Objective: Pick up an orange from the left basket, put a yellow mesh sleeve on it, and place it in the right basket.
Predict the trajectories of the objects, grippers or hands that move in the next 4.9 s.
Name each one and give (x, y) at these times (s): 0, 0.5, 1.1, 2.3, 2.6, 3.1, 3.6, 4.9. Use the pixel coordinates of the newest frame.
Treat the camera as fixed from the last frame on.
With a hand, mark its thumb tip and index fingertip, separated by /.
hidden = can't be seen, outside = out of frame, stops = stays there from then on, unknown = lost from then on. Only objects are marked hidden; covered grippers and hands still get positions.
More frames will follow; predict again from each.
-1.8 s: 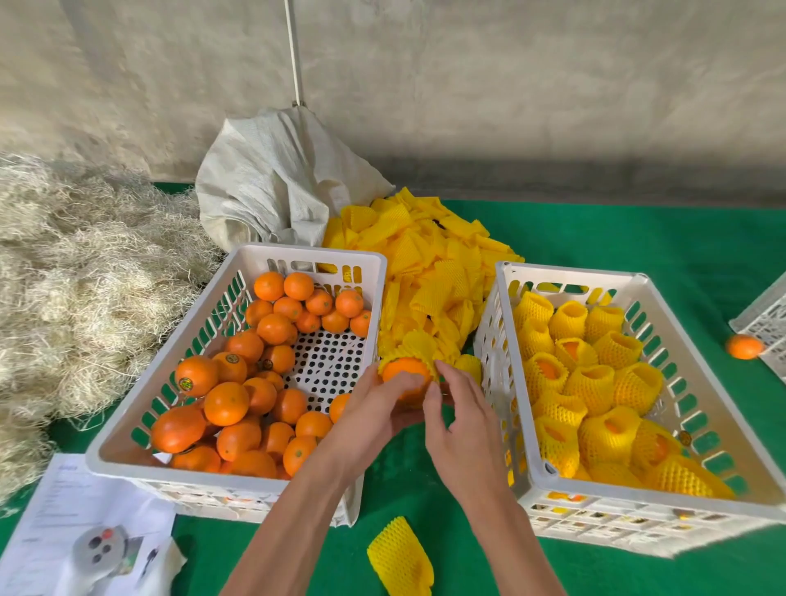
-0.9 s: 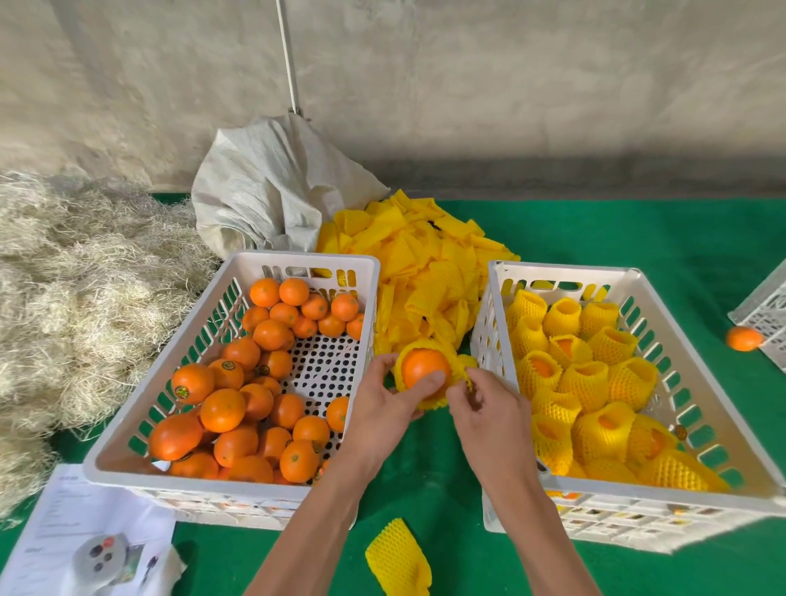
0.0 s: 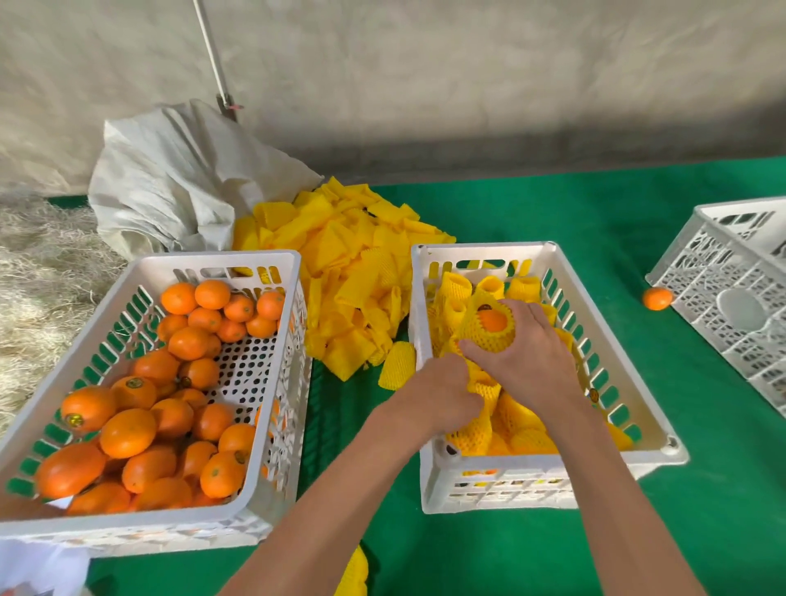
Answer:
orange: (490, 323) (483, 327) (458, 368) (465, 350) stops
yellow mesh sleeve: (484, 327) (477, 331) (454, 370) (463, 354) stops
orange in yellow mesh sleeve: (472, 429) hidden hidden (461, 445) (457, 444) (458, 439) (464, 439) (510, 421)
left hand: (478, 397)/(465, 399) (475, 432)/(477, 412) (473, 423)/(474, 410) (493, 451)/(485, 384) (486, 449)/(478, 403) (481, 444)/(478, 404) (479, 452)/(466, 415) (523, 450)/(492, 392)
right hand: (462, 341)/(501, 301) (461, 338)/(494, 303) (442, 387)/(448, 349) (501, 436)/(493, 418) (501, 457)/(487, 430) (494, 434)/(483, 422) (486, 417)/(477, 414) (489, 372)/(508, 402)

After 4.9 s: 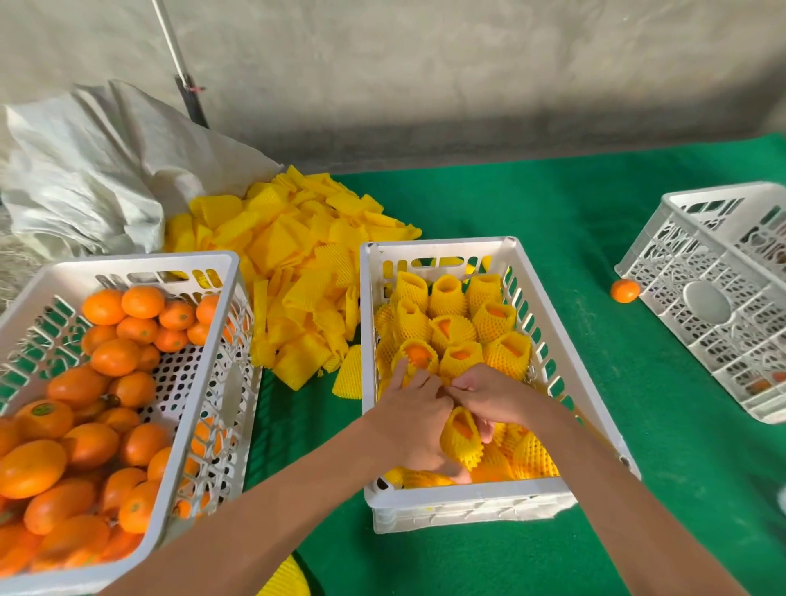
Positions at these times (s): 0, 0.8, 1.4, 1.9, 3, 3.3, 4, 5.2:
orange: (32, 468) (32, 468) (32, 468) (32, 468) (32, 468) (32, 468) (32, 468) (167, 437)
yellow mesh sleeve: (286, 581) (286, 581) (286, 581) (286, 581) (222, 425) (206, 416) (227, 421) hidden
orange in yellow mesh sleeve: (461, 437) (427, 452) (418, 454) stops
left hand: (470, 473)/(443, 405) (406, 467)/(403, 420) (410, 456)/(408, 438) (317, 467)/(320, 443) (178, 389)/(178, 371) (157, 387)/(158, 373) (119, 447)/(146, 398) (121, 427)/(178, 437)
right hand: (440, 383)/(459, 416) (441, 375)/(443, 404) (429, 361)/(429, 384) (319, 374)/(325, 382) (191, 425)/(218, 391) (171, 422)/(183, 391) (214, 411)/(208, 394) (206, 418)/(209, 402)

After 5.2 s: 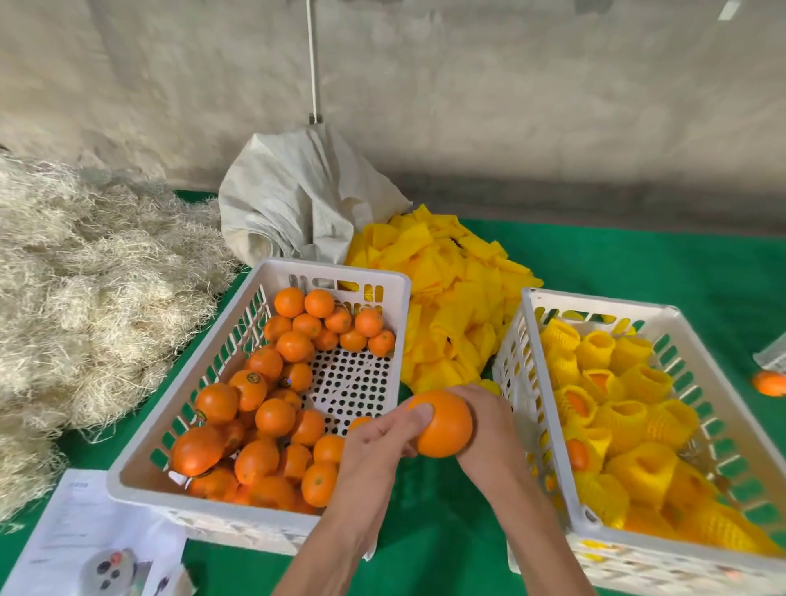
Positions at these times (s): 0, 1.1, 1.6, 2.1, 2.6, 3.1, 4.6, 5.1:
orange: (440, 424) (425, 405) (439, 401) (445, 406) (480, 421) (547, 354) (571, 349) (569, 409)
yellow mesh sleeve: hidden (457, 402) (467, 386) (470, 407) (479, 397) (565, 349) (573, 355) (569, 415)
left hand: (432, 407)/(438, 427) (431, 374)/(423, 410) (446, 377)/(436, 366) (483, 415)/(425, 386) (502, 436)/(457, 401) (569, 350)/(532, 334) (579, 318)/(572, 320) (586, 381)/(565, 376)
right hand: (428, 416)/(433, 403) (455, 402)/(453, 374) (464, 411)/(465, 396) (483, 421)/(480, 405) (509, 423)/(508, 395) (583, 391)/(578, 377) (579, 311)/(584, 353) (588, 374)/(583, 403)

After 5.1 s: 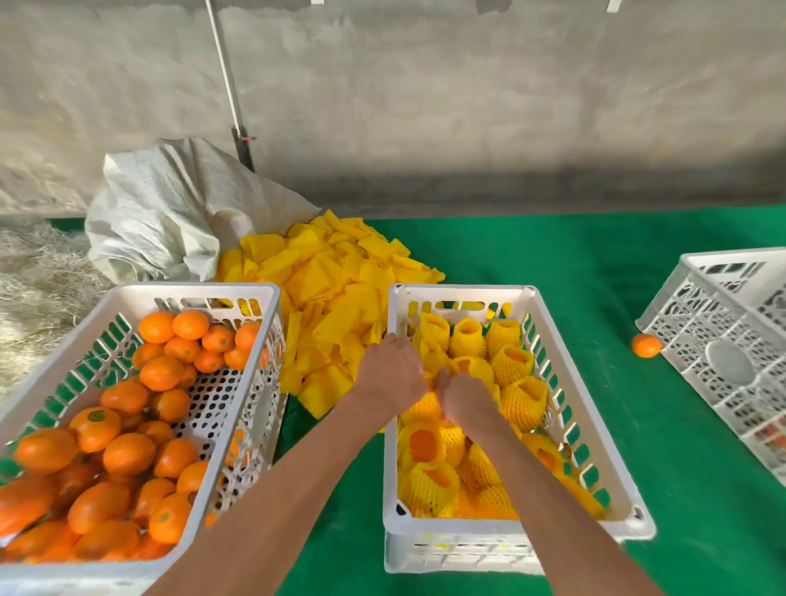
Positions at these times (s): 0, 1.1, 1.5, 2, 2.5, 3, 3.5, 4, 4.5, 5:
orange with sticker: (216, 451) (216, 451) (242, 444) (210, 378) (268, 327) (292, 333) (285, 331) (289, 328) (287, 329) (298, 340)
yellow mesh sleeve: hidden hidden hidden (326, 353) (299, 339) (318, 355) (305, 354) (300, 356) (301, 349) (293, 326)
left hand: (428, 371)/(414, 368) (201, 443)/(209, 425) (242, 458)/(251, 422) (227, 377)/(210, 370) (260, 309)/(292, 317) (277, 313)/(307, 317) (268, 301)/(294, 312) (274, 311)/(305, 320) (281, 319)/(300, 319) (313, 349)/(309, 320)
right hand: (441, 362)/(446, 391) (301, 387)/(312, 368) (316, 393)/(333, 373) (311, 378)/(324, 380) (297, 327)/(303, 337) (330, 326)/(326, 337) (322, 340)/(326, 345) (319, 325)/(312, 322) (326, 331)/(323, 329) (316, 321)/(314, 319)

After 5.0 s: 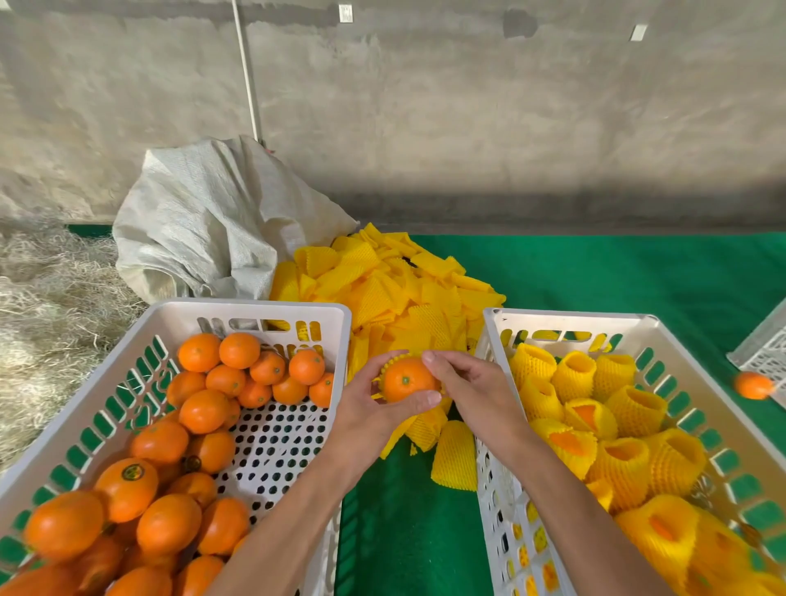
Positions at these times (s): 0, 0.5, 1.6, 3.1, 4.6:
yellow mesh sleeve: (398, 361) (406, 365) (417, 364) (407, 358) (393, 372)
left hand: (439, 395)/(413, 353) (447, 393)/(417, 365) (431, 373)/(390, 369) (419, 371)/(389, 364) (412, 358)/(378, 356)
right hand: (430, 356)/(420, 351) (432, 354)/(430, 360) (435, 368)/(437, 366) (430, 377)/(443, 399) (390, 433)/(405, 343)

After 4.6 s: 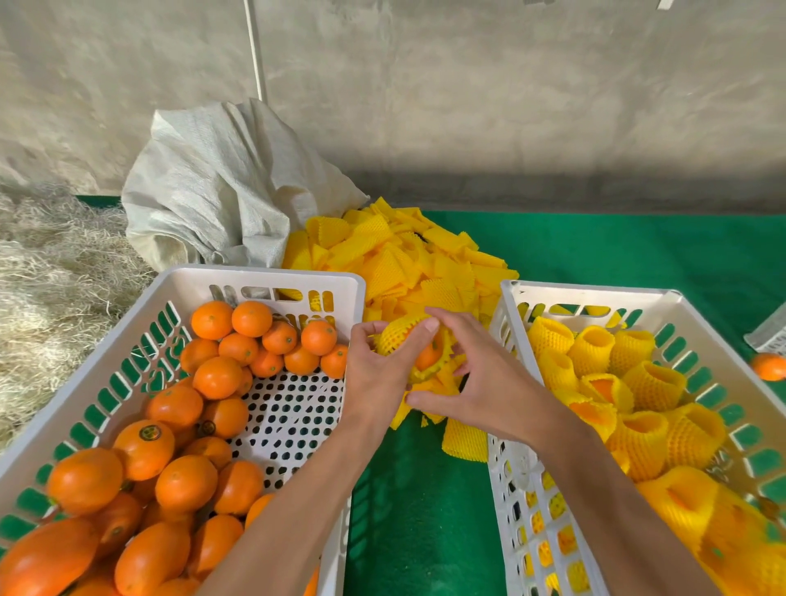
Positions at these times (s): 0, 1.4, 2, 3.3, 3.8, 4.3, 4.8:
orange with sticker: (418, 347) (567, 345) (556, 361) stops
yellow mesh sleeve: (410, 339) (563, 341) (556, 357) stops
orange: (219, 377) (219, 377) hidden (435, 314) (420, 320) (413, 333) (412, 329)
yellow mesh sleeve: hidden hidden hidden (443, 352) (440, 347) (434, 321) (427, 316)
left hand: (432, 324)/(395, 324) (440, 355)/(442, 364) (261, 372)/(262, 344) (428, 302)/(438, 303) (416, 300)/(421, 310) (397, 296)/(388, 303) (441, 321)/(405, 304)
right hand: (409, 397)/(424, 309) (548, 339)/(570, 325) (409, 342)/(413, 318) (442, 337)/(443, 334) (449, 318)/(445, 325) (430, 322)/(438, 325) (456, 314)/(447, 315)

